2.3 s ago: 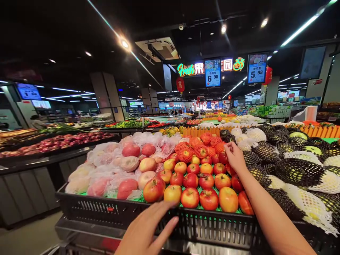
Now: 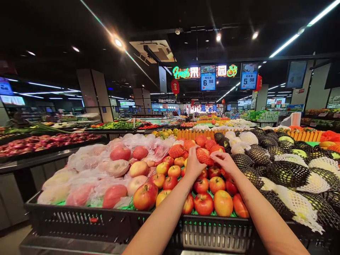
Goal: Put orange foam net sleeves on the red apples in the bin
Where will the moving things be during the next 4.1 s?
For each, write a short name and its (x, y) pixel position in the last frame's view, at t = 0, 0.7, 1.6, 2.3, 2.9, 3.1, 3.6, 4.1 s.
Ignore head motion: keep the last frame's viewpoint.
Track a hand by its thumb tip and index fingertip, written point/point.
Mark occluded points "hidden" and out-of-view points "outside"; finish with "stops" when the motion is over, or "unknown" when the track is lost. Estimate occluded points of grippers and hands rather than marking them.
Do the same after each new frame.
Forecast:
orange foam net sleeve: (203, 156) (207, 160) (192, 150) (197, 152) (197, 153) (198, 153) (200, 152) (207, 162)
red-yellow apple: (205, 157) (212, 158) (206, 160) stops
left hand: (206, 161)/(200, 148) (211, 163)/(205, 144) (188, 158)/(187, 148) (191, 160)/(192, 150) (191, 159)/(191, 150) (191, 160)/(192, 150) (193, 159)/(194, 150) (197, 165)/(205, 155)
right hand: (210, 157)/(211, 159) (207, 163)/(211, 156) (204, 166)/(207, 154) (206, 162)/(211, 156) (222, 173)/(231, 161) (225, 179)/(230, 161) (226, 176)/(228, 160) (225, 172)/(227, 164)

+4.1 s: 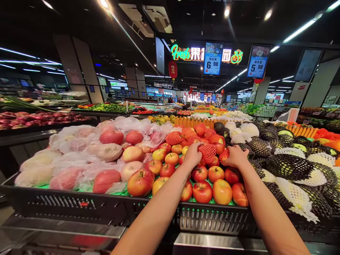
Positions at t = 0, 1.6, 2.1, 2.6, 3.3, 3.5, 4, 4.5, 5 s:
orange foam net sleeve: (207, 151) (195, 136) stops
dark red apple: (219, 148) (219, 148) (219, 148) (219, 148) (219, 148) (225, 144) (217, 144) (218, 145) (220, 143)
left hand: (197, 154)/(205, 144) (203, 130)/(204, 130) (198, 138)/(190, 133) (199, 138)/(193, 132) stops
right hand: (225, 162)/(228, 154) (218, 155)/(226, 144) (225, 165)/(228, 150) (231, 145)/(231, 145) (226, 166)/(229, 151) (222, 152)/(228, 140) (217, 150)/(221, 136) (215, 151)/(220, 137) (216, 149)/(224, 134)

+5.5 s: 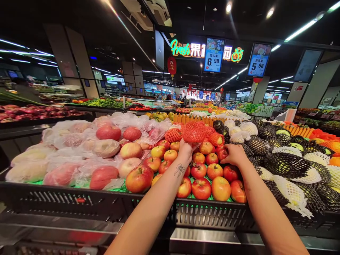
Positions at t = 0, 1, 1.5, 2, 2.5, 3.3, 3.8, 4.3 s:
orange foam net sleeve: (193, 132) (195, 133) (194, 133) (195, 133) (194, 132) (197, 135) (205, 140) hidden
red apple with yellow patch: (217, 140) (217, 140) (217, 140) (217, 140) (214, 138) (215, 138) (211, 142) (210, 143)
orange foam net sleeve: (215, 139) (215, 139) (215, 139) (215, 139) (210, 135) (212, 137) (209, 140) (207, 140)
left hand: (199, 136)/(192, 132) (199, 136)/(194, 132) (200, 136)/(194, 132) (200, 136)/(195, 132) (199, 136)/(193, 133) (202, 138)/(197, 135) (212, 144)/(207, 137) unknown
right hand: (222, 163)/(224, 150) (223, 164)/(226, 154) (224, 165)/(224, 156) (208, 152)/(208, 139) (214, 143)/(215, 133) (219, 140)/(218, 135) (210, 151)/(211, 141) (216, 145)/(216, 139)

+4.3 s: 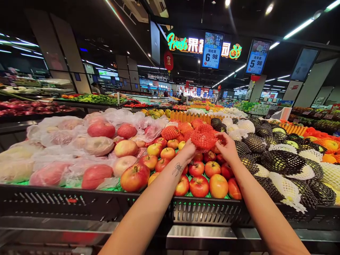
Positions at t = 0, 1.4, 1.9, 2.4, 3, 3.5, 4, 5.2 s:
orange foam net sleeve: hidden (199, 132) (200, 130) (190, 131) (183, 128) stops
red apple with yellow patch: (208, 140) (209, 143) (209, 146) (212, 142) (221, 154) stops
orange foam net sleeve: (206, 137) (202, 132) (203, 130) (193, 131) (185, 128) stops
right hand: (214, 142)/(214, 137) (212, 150)/(210, 138) (206, 154)/(209, 139) (209, 148)/(214, 136) (218, 159)/(221, 149) (219, 161)/(215, 148) (216, 147)/(224, 147) (213, 143)/(219, 142)

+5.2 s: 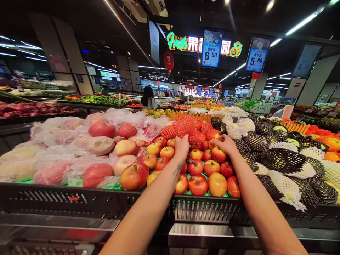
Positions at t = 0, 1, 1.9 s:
orange foam net sleeve: (184, 127) (184, 127) (71, 220)
orange foam net sleeve: (185, 127) (185, 127) (79, 216)
left hand: (187, 134)/(187, 135) (187, 133)/(186, 133) (87, 222)/(78, 202)
right hand: (212, 142)/(218, 140) (211, 148)/(221, 145) (230, 131)/(222, 135)

